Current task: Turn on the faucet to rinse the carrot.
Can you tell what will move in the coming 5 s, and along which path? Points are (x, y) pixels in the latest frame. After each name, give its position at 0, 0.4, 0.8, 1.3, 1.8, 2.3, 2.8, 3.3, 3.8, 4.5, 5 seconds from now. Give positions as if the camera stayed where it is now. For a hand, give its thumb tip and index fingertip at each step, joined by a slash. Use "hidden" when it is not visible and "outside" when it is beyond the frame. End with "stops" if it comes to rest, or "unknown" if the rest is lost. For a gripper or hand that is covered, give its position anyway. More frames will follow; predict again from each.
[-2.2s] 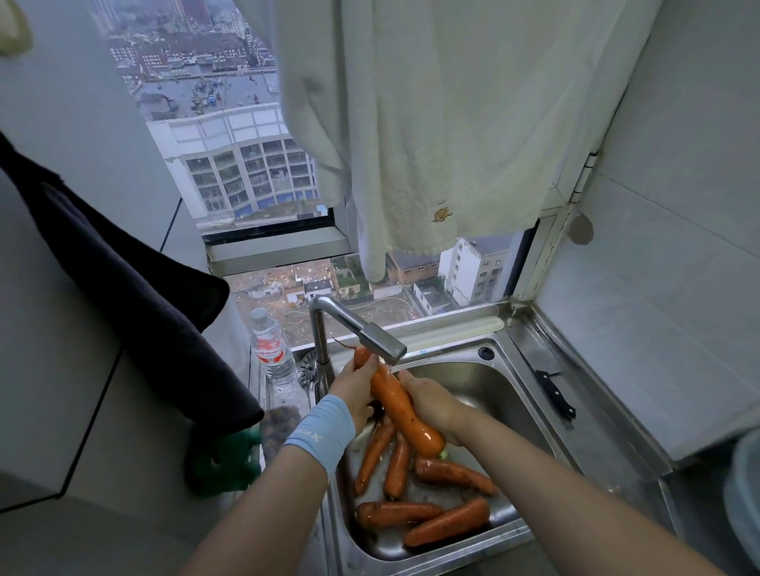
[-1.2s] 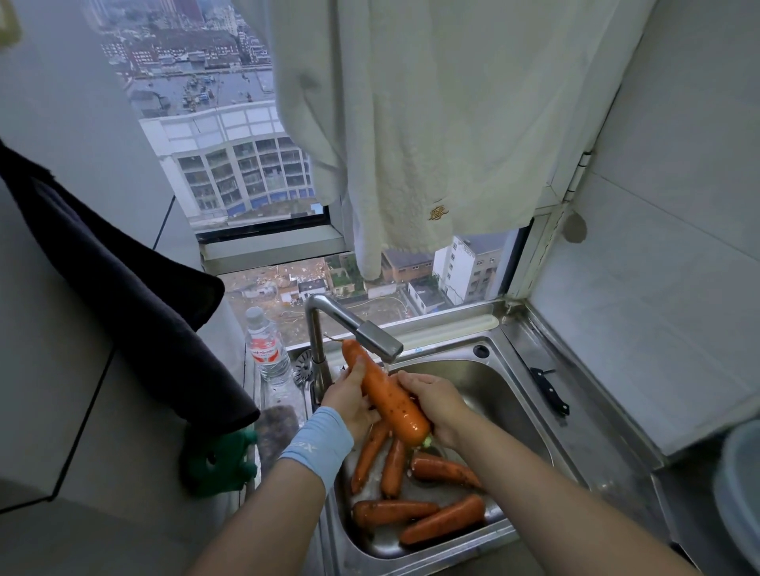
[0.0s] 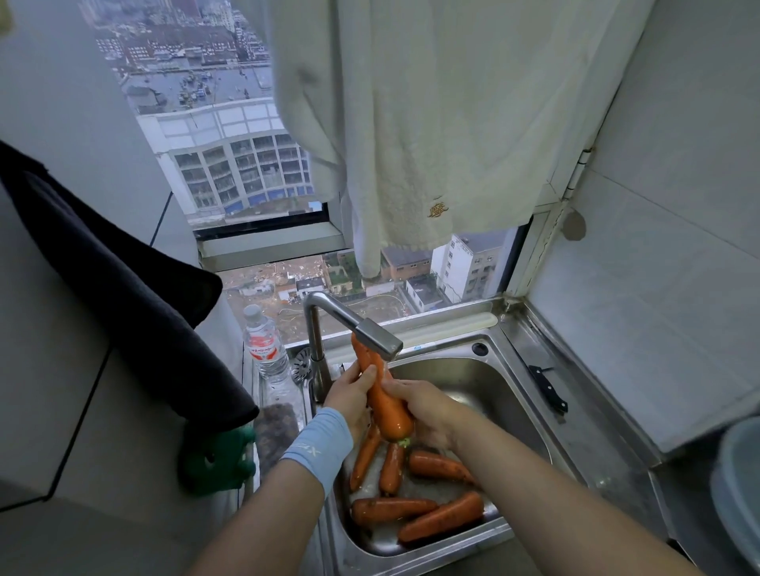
large orange carrot: (382, 394) (384, 403) (389, 408) (396, 407) (393, 401) (405, 406) (414, 403) (421, 409) (418, 418) (407, 418) (397, 401)
left hand: (375, 371)/(378, 361) (369, 359)/(371, 370) (378, 375)/(377, 376) (380, 361)/(383, 370) (375, 361)/(369, 360) (380, 365)/(379, 359) (365, 361)/(378, 367) (379, 367)/(391, 373) (371, 361)/(387, 368) (368, 353)/(378, 358) (380, 365)/(387, 366)
right hand: (381, 379)/(370, 392) (394, 380)/(378, 403) (388, 380)/(379, 411) (397, 377)/(386, 411) (382, 410)/(385, 404) (406, 371)/(398, 410) (391, 409)/(401, 410) (401, 397)/(409, 408) (401, 385)/(395, 405) (390, 384)/(384, 402) (395, 367)/(386, 402)

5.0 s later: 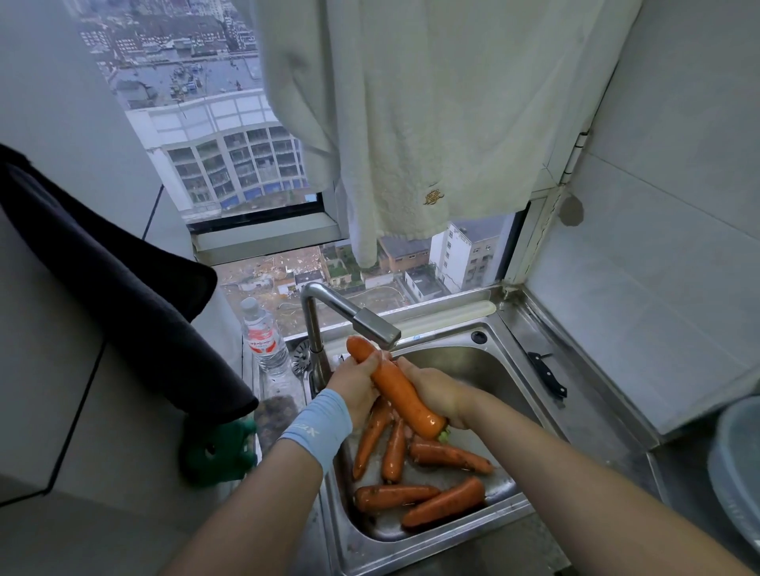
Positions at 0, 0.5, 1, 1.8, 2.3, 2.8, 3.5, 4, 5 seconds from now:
large orange carrot: (397, 390) (384, 383) (384, 384) (391, 386) (398, 391) (392, 385) (407, 404) (394, 401) (375, 367)
left hand: (379, 355)/(386, 355) (379, 357)/(380, 349) (360, 320)/(372, 344) (365, 336)/(373, 337) (380, 341)/(389, 340) (360, 335)/(370, 346) (373, 341)/(382, 341) (361, 335)/(369, 341) (370, 350)/(367, 344)
right hand: (394, 357)/(386, 391) (375, 358)/(372, 389) (376, 360)/(371, 381) (381, 408)/(383, 385) (386, 420)/(385, 369) (377, 393)/(381, 375) (394, 355)/(384, 389) (375, 378)/(373, 391) (378, 357)/(363, 365)

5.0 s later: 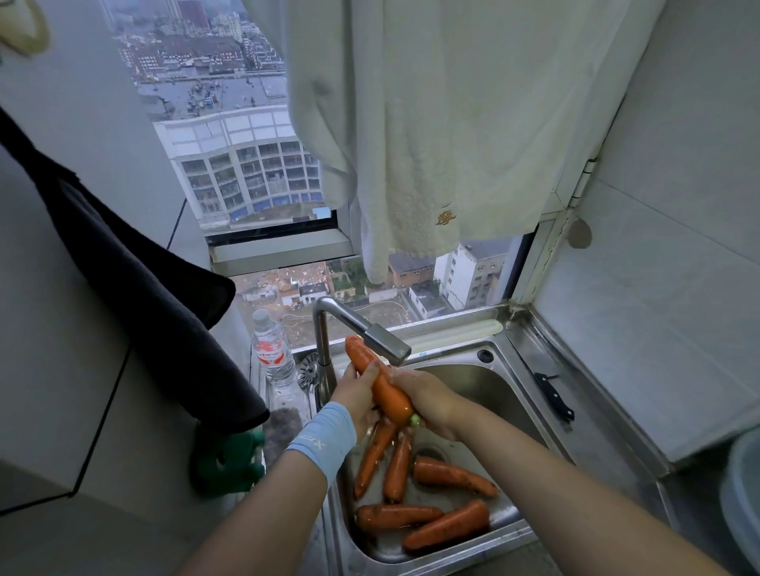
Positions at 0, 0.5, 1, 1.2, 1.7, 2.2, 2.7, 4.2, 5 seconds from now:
large orange carrot: (382, 382) (389, 386) (388, 384) (386, 382) (383, 384) (393, 387) (392, 386) (390, 380) (397, 393)
left hand: (378, 365)/(375, 359) (383, 362)/(381, 358) (382, 365)/(382, 358) (384, 366)/(384, 366) (395, 382)/(383, 377) (390, 377)/(393, 365) (385, 375)/(387, 367) (385, 372)/(382, 376) (396, 390)/(396, 380)
right hand: (386, 373)/(372, 380) (389, 381)/(376, 385) (390, 380)/(375, 383) (386, 382)/(373, 386) (406, 371)/(396, 382) (392, 370)/(384, 376) (387, 379)/(376, 379) (399, 371)/(389, 387) (401, 373)/(388, 390)

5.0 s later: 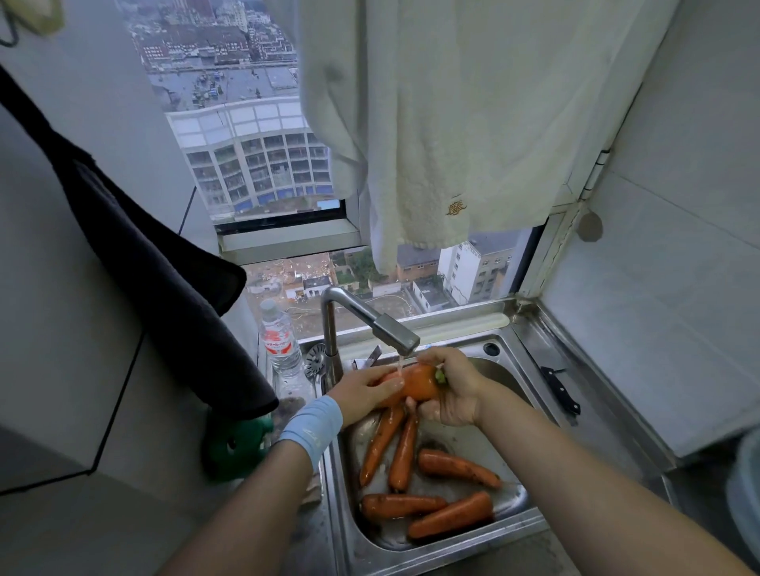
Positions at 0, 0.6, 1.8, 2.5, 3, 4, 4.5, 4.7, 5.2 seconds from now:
large orange carrot: (405, 384) (390, 402) (402, 409) (401, 400) (402, 392) (404, 387) (408, 383) (403, 380) (430, 397)
left hand: (403, 380)/(403, 371) (400, 389)/(395, 353) (415, 400)/(409, 359) (396, 358)/(388, 353) (376, 347)/(390, 359) (411, 379)/(399, 378) (400, 358)/(398, 363) (385, 355)/(394, 363) (396, 353)/(400, 356)
right hand: (410, 363)/(396, 380) (387, 347)/(405, 351) (429, 342)/(402, 357) (393, 399)/(387, 380) (400, 417)/(393, 374) (409, 405)/(404, 390) (412, 407)/(400, 391) (403, 403)/(400, 373) (416, 405)/(404, 396)

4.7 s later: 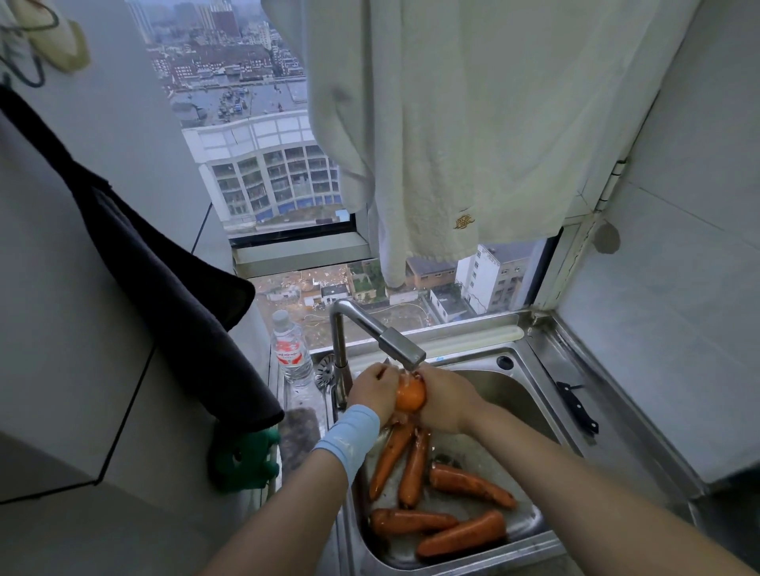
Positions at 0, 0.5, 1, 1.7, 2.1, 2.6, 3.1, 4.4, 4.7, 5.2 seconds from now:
large orange carrot: (411, 394) (438, 412) (435, 415) (428, 406) (408, 401) (413, 395) (430, 391) (417, 397) (434, 389) (401, 411)
left hand: (393, 368)/(401, 376) (404, 367)/(409, 369) (412, 375)/(422, 366) (408, 376)/(411, 362) (394, 366)/(393, 360) (408, 373)/(396, 365) (394, 363)/(394, 368) (400, 365)/(401, 358) (383, 356)/(388, 378) (399, 435)/(396, 406)
right hand: (411, 417)/(407, 386) (423, 420)/(412, 410) (425, 436)/(410, 407) (416, 424)/(412, 388) (390, 422)/(400, 386) (418, 416)/(406, 386) (411, 402)/(412, 381) (399, 416)/(399, 406) (425, 400)/(418, 392) (410, 429)/(408, 422)

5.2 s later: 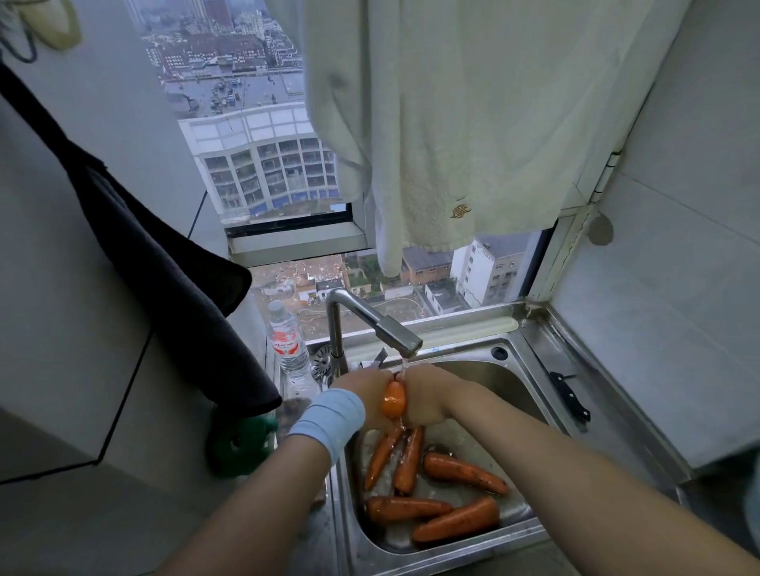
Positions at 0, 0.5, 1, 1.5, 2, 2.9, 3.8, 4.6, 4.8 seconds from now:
large orange carrot: (397, 399) (420, 378) (412, 392) (431, 395) (424, 403) (417, 382) (411, 376) (395, 397) (394, 396)
left hand: (395, 422)/(392, 395) (394, 419)/(378, 412) (410, 403)/(405, 376) (401, 355)/(403, 366) (420, 428)/(416, 399) (384, 413)/(376, 409) (411, 364)/(412, 382) (382, 389)/(379, 414) (390, 397)/(395, 407)
right hand: (406, 417)/(404, 411) (409, 399)/(400, 385) (421, 407)/(424, 403) (446, 412)/(442, 401) (437, 415)/(434, 408) (407, 392)/(399, 382) (415, 366)/(438, 327) (400, 366)/(413, 354) (385, 393)/(382, 393)

